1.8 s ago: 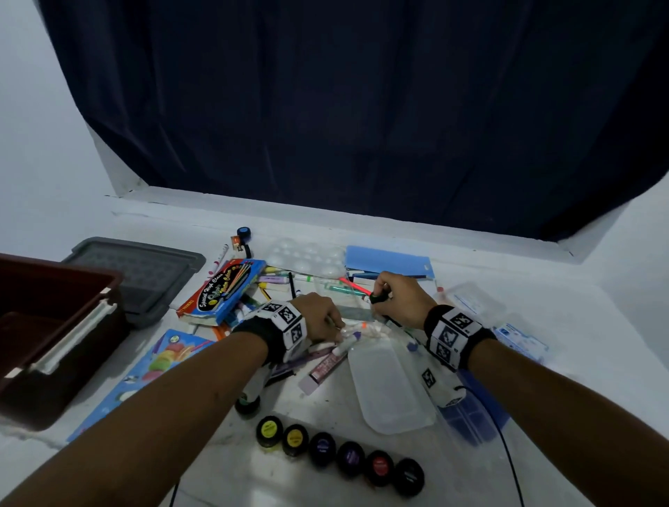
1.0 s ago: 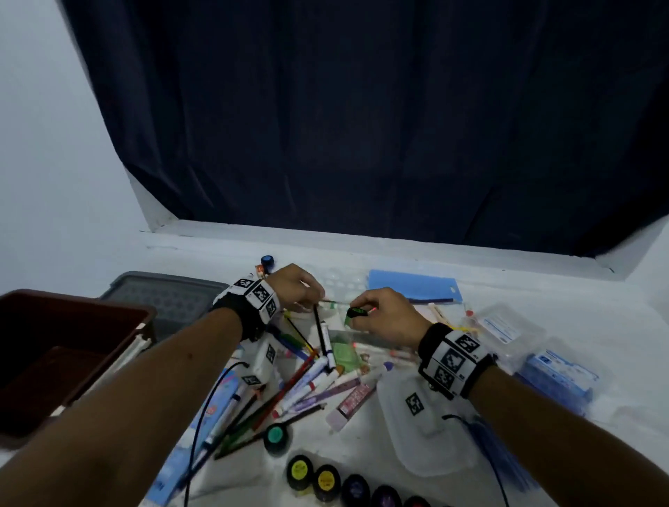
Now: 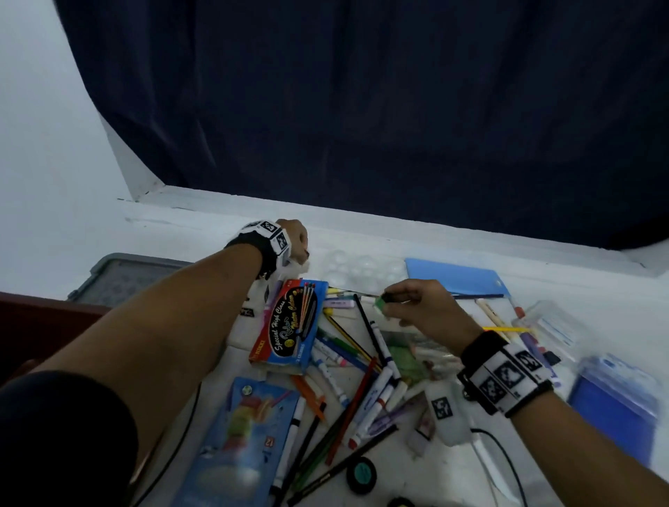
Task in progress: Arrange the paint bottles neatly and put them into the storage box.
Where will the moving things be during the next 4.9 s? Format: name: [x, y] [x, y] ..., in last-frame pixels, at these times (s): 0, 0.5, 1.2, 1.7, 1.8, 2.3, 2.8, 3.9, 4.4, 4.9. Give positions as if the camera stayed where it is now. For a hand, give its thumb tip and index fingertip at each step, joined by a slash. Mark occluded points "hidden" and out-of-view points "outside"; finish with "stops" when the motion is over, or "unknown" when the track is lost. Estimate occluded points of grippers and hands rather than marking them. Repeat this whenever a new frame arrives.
green paint bottle: [385, 302] [479, 362] outside outside outside outside outside outside hidden hidden
white paint bottle: [329, 281] [373, 299] outside outside outside outside outside outside outside outside
teal paint bottle: [362, 475] [362, 475] [362, 475] [362, 475] [362, 475] [362, 475] [362, 475] [362, 475] [362, 475] [343, 439]
left hand: [300, 262]/[300, 255] [377, 315]/[374, 305] outside outside outside outside outside outside [264, 502]/[260, 500] [300, 408]/[287, 391]
right hand: [383, 306]/[383, 296] [480, 369]/[478, 356] outside outside outside outside outside outside [355, 480]/[369, 473] [328, 450]/[340, 437]

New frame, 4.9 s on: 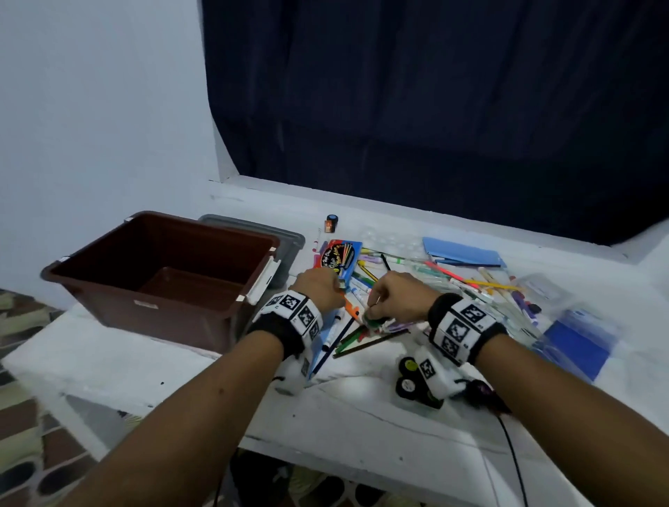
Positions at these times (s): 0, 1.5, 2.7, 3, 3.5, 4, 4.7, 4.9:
teal paint bottle: [372, 319] [382, 260] [510, 407] [509, 419] [501, 412] [486, 413] stops
orange paint bottle: hidden hidden [464, 384] [459, 400] [466, 409] [463, 408] stops
left hand: [344, 301]/[335, 294] [342, 258]/[343, 257] [474, 402]/[470, 391] [461, 410]/[457, 402] [462, 410]/[457, 410] [462, 409]/[460, 403] [456, 406]/[457, 402] [454, 402]/[452, 409]
right hand: [364, 314]/[371, 311] [378, 258]/[379, 256] [501, 416]/[495, 394] [500, 426]/[495, 399] [492, 421]/[492, 404] [485, 423]/[481, 399] [484, 417]/[473, 406] [487, 421]/[473, 409]

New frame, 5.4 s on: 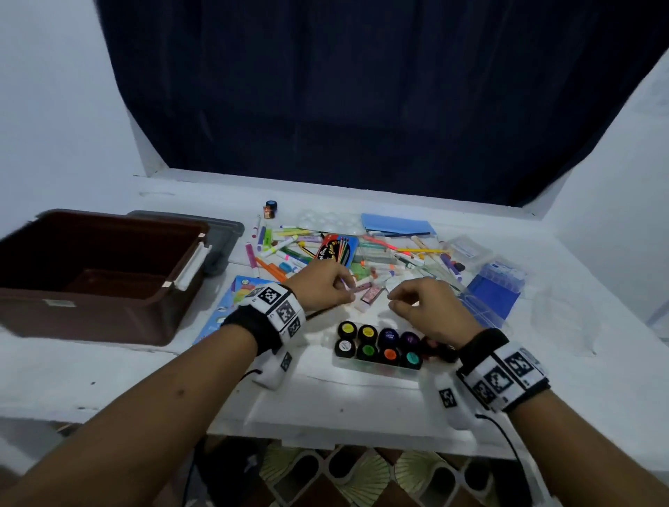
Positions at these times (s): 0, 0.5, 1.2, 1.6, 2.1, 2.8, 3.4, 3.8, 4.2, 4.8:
blue paint bottle: [271, 206] [271, 206] [271, 206] [274, 206] [293, 196] [386, 266] [465, 352] [465, 361] [462, 364] [457, 366]
brown paint bottle: [269, 212] [270, 212] [273, 211] [267, 211] [275, 194] [350, 259] [440, 340] [442, 350] [441, 360] [440, 363]
left hand: [354, 295]/[354, 287] [277, 206]/[274, 206] [282, 209]/[266, 207] [272, 209]/[265, 207] [278, 202]/[277, 194] [355, 264]/[345, 267] [444, 354]/[442, 335] [444, 362]/[444, 351] [438, 364]/[438, 356] [436, 364]/[434, 359]
right hand: [390, 302]/[387, 301] [315, 200]/[316, 205] [287, 201]/[278, 200] [276, 212]/[270, 205] [290, 200]/[293, 196] [383, 275]/[383, 264] [463, 364]/[456, 347] [461, 373]/[457, 357] [459, 374]/[456, 365] [458, 367]/[451, 362]

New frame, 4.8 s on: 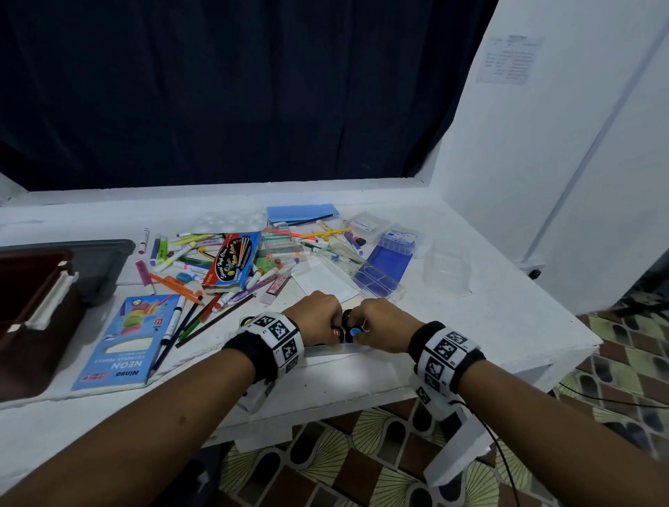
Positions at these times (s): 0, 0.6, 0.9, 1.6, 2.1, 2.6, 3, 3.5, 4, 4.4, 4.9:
clear paint case lid: [368, 277] [362, 275] [353, 273] [303, 324] [300, 328] [300, 326] [300, 328] [307, 328] stops
left hand: [335, 336]/[335, 331] [338, 338]/[334, 333] [338, 336]/[338, 321] [242, 326]/[235, 346] [246, 333]/[234, 327] [245, 334]/[239, 332] [267, 323]/[264, 309] [357, 337]/[352, 308] [350, 336]/[349, 307] [348, 335]/[349, 307] [342, 332]/[336, 306]
right hand: [354, 333]/[350, 330] [366, 302]/[379, 277] [371, 297]/[378, 270] [350, 348]/[334, 312] [293, 344]/[277, 317] [274, 344]/[263, 341] [299, 343]/[290, 337] [382, 342]/[379, 337] [379, 345]/[376, 333] [376, 351]/[368, 328] [366, 324]/[363, 309]

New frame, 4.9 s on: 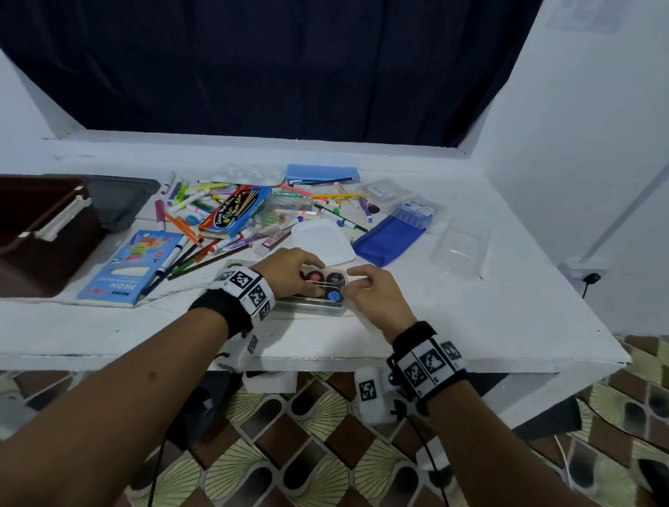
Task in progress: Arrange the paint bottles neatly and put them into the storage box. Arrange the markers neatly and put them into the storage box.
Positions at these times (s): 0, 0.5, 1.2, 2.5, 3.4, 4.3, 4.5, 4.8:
green paint bottle: [249, 286] [249, 286] [33, 145] outside outside hidden hidden hidden
white paint bottle: [226, 285] [226, 285] outside outside outside hidden hidden hidden
orange paint bottle: [270, 288] [270, 288] [69, 160] hidden outside hidden hidden hidden
blue paint bottle: [333, 296] hidden hidden [46, 245] [17, 231] hidden hidden hidden
clear paint tray with bottles: [286, 289] [280, 287] [92, 167] [5, 238] outside outside stops
clear paint case lid: [286, 281] [279, 280] [93, 162] [6, 234] outside outside stops
left hand: [319, 292]/[321, 266] [223, 286]/[210, 286] [23, 232]/[25, 229] outside outside [275, 234]/[271, 245] [305, 242]/[304, 248] [336, 223]/[337, 225]
right hand: [342, 287]/[345, 273] [280, 313]/[286, 270] [79, 190]/[103, 151] outside outside [360, 255]/[377, 251] [378, 264]/[385, 258] [384, 224]/[389, 223]

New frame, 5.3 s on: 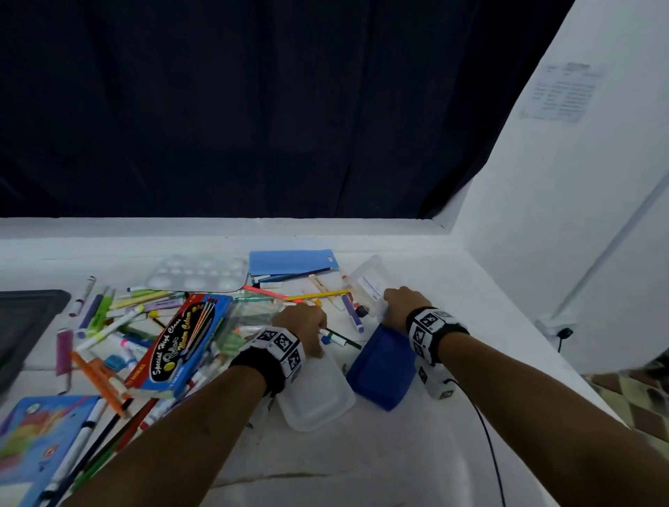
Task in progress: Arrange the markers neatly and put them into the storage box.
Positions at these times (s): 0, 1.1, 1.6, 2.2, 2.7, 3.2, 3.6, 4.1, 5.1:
red and blue colored pencil box: [180, 342] [180, 342] [180, 342] [180, 342] [180, 342] [180, 342] [180, 342] [180, 342] [197, 307]
clear hinged marker case: [378, 287] [409, 271] [433, 277] [342, 501] outside outside outside [305, 491] [316, 489]
left hand: [321, 353]/[322, 325] [325, 348]/[326, 320] [385, 293]/[377, 256] [290, 405]/[280, 439] outside outside/[279, 495] [257, 483]/[256, 443] [254, 468]/[248, 424] [205, 333]/[186, 305]
right hand: [380, 316]/[388, 304] [450, 250]/[442, 243] [498, 269]/[481, 253] outside outside/[406, 506] outside outside outside [268, 332]/[269, 331]

